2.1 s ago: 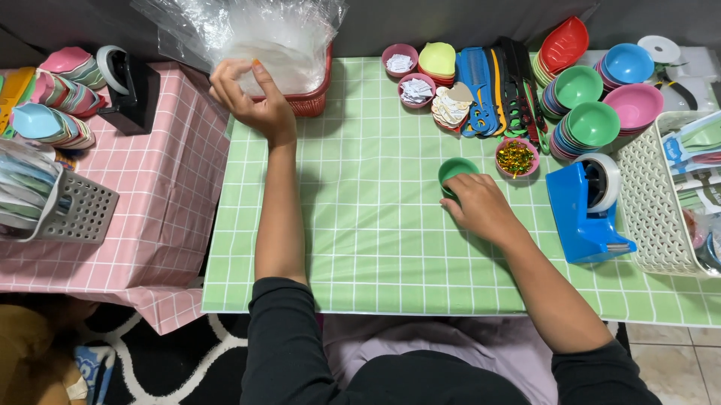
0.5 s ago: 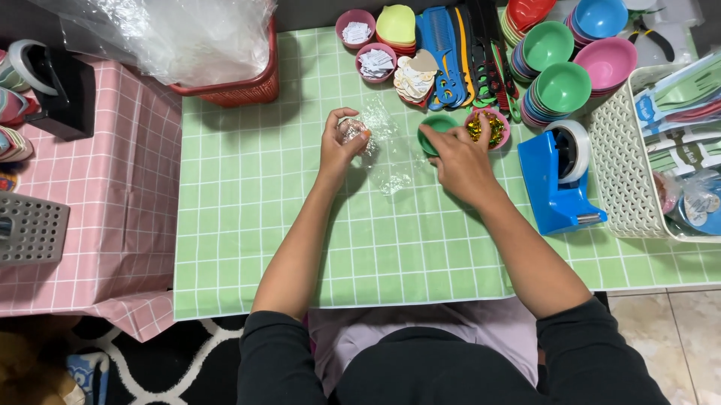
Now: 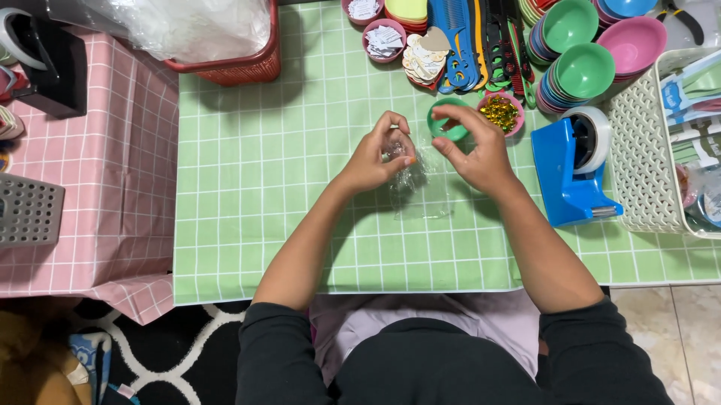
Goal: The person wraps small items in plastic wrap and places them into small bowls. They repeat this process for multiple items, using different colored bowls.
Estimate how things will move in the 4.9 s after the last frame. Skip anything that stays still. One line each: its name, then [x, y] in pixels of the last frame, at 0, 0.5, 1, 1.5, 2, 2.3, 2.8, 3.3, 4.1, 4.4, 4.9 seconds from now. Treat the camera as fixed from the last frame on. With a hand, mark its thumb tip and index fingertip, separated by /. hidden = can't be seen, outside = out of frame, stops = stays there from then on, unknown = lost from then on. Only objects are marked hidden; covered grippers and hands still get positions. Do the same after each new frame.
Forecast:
small green bowl: [449, 119] [449, 119] [449, 119] [450, 142] [436, 130] [427, 137] [421, 136] [424, 134] [422, 142] [425, 132] [421, 143]
clear plastic bag: [417, 180] [398, 188] [400, 175] [413, 181] [420, 204] [416, 199] [404, 193] [407, 182] [405, 180] [411, 177] [405, 181]
left hand: [413, 161]/[408, 133] [412, 150]/[401, 152] [398, 144]/[388, 143] [403, 142]/[400, 147] [421, 161]/[423, 166] [421, 159]/[417, 154] [412, 144]/[399, 126] [409, 144]/[400, 107] [411, 147]/[410, 111] [412, 143]/[413, 117] [411, 145]/[417, 120]
right hand: [437, 135]/[435, 116] [426, 144]/[434, 152] [464, 123]/[471, 103] [461, 124]/[459, 118] [463, 119]/[453, 106] [452, 123]/[438, 113] [426, 134]/[429, 110] [434, 130]/[432, 108] [427, 133]/[427, 114] [435, 127]/[432, 102] [433, 140]/[426, 116]

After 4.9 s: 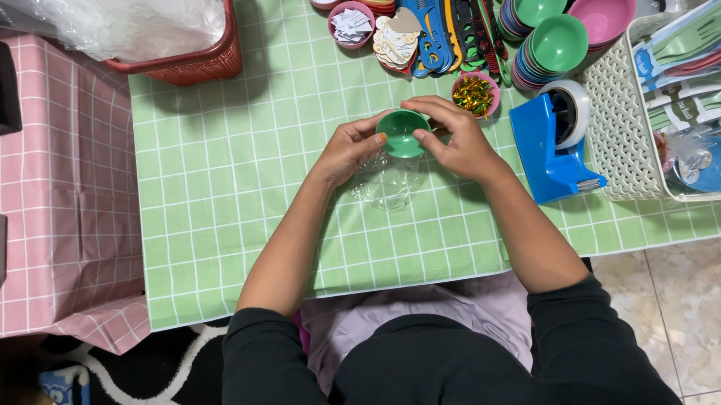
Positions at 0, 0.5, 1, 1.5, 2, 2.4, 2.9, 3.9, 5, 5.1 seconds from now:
small green bowl: [402, 133] [398, 123] [366, 110] [360, 99] [360, 96] [360, 94] [364, 100] [364, 100] [365, 111] [367, 112]
clear plastic bag: [389, 174] [388, 172] [361, 155] [358, 146] [362, 143] [361, 143] [362, 148] [362, 148] [365, 152] [369, 152]
heart-shaped paper tag: [404, 20] [404, 20] [404, 20] [404, 20] [400, 23] [399, 22] [390, 62] [363, 101] [370, 109] [371, 109]
left hand: [391, 135]/[394, 108] [387, 126]/[386, 99] [355, 117]/[354, 89] [344, 104]/[347, 84] [343, 101]/[348, 81] [343, 100]/[348, 81] [352, 105]/[351, 82] [355, 103]/[352, 84] [349, 96]/[358, 81] [350, 97]/[358, 87]
right hand: [414, 129]/[404, 104] [405, 142]/[405, 89] [427, 107]/[421, 96] [418, 50]/[409, 43] [387, 41]/[390, 17] [394, 22]/[389, 18] [389, 64]/[388, 53] [362, 101]/[364, 92] [372, 92]/[378, 96] [373, 91]/[380, 96]

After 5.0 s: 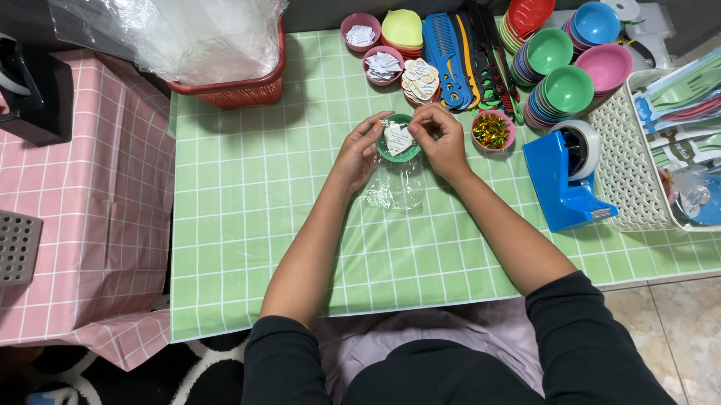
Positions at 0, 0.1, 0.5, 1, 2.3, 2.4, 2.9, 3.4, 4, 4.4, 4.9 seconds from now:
small green bowl: [398, 138] [399, 140] [402, 160] [390, 180] [400, 168] [399, 159] [399, 165] [398, 177] [398, 162] [399, 166] [402, 173]
clear plastic bag: [394, 175] [398, 176] [402, 176] [389, 173] [403, 157] [401, 150] [395, 148] [393, 159] [398, 144] [399, 148] [398, 154]
heart-shaped paper tag: [398, 138] [399, 139] [402, 157] [391, 178] [403, 165] [401, 157] [397, 165] [397, 179] [397, 161] [397, 164] [403, 171]
left hand: [383, 125]/[390, 113] [383, 127]/[389, 119] [383, 128]/[382, 130] [383, 126]/[380, 129] [393, 135]/[391, 113] [386, 130]/[381, 108] [361, 115]/[358, 112] [363, 122]/[366, 133] [395, 131]/[391, 129] [401, 135]/[392, 131] [396, 129]/[383, 119]
right hand: [406, 122]/[411, 126] [407, 121]/[412, 126] [407, 126]/[411, 131] [388, 150]/[392, 128] [420, 111]/[447, 74] [417, 114]/[447, 74] [397, 146]/[411, 92] [395, 163]/[397, 102] [402, 129]/[411, 93] [406, 127]/[399, 125] [408, 131]/[402, 138]

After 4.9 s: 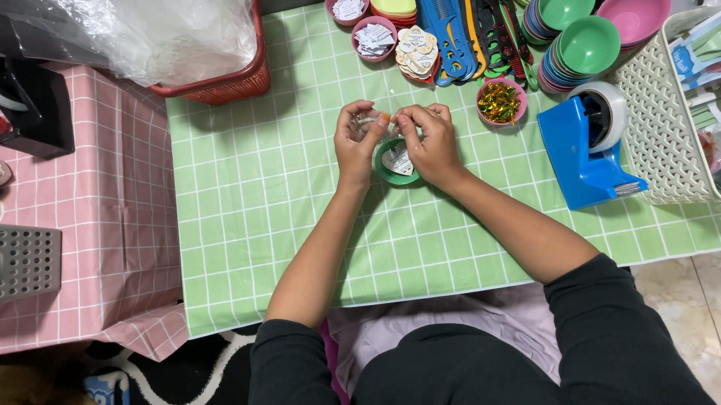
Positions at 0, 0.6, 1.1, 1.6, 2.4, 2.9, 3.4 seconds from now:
left hand: [388, 115]/[373, 104] [371, 112]/[357, 101] [399, 125]/[391, 124] [394, 124]/[393, 122] [374, 124]/[374, 122] [390, 124]/[380, 113] [392, 125]/[390, 124]
right hand: [401, 115]/[396, 124] [388, 126]/[385, 132] [400, 111]/[395, 113] [402, 120]/[392, 121] [384, 135]/[382, 135] [398, 121]/[395, 123] [396, 120]/[394, 124]

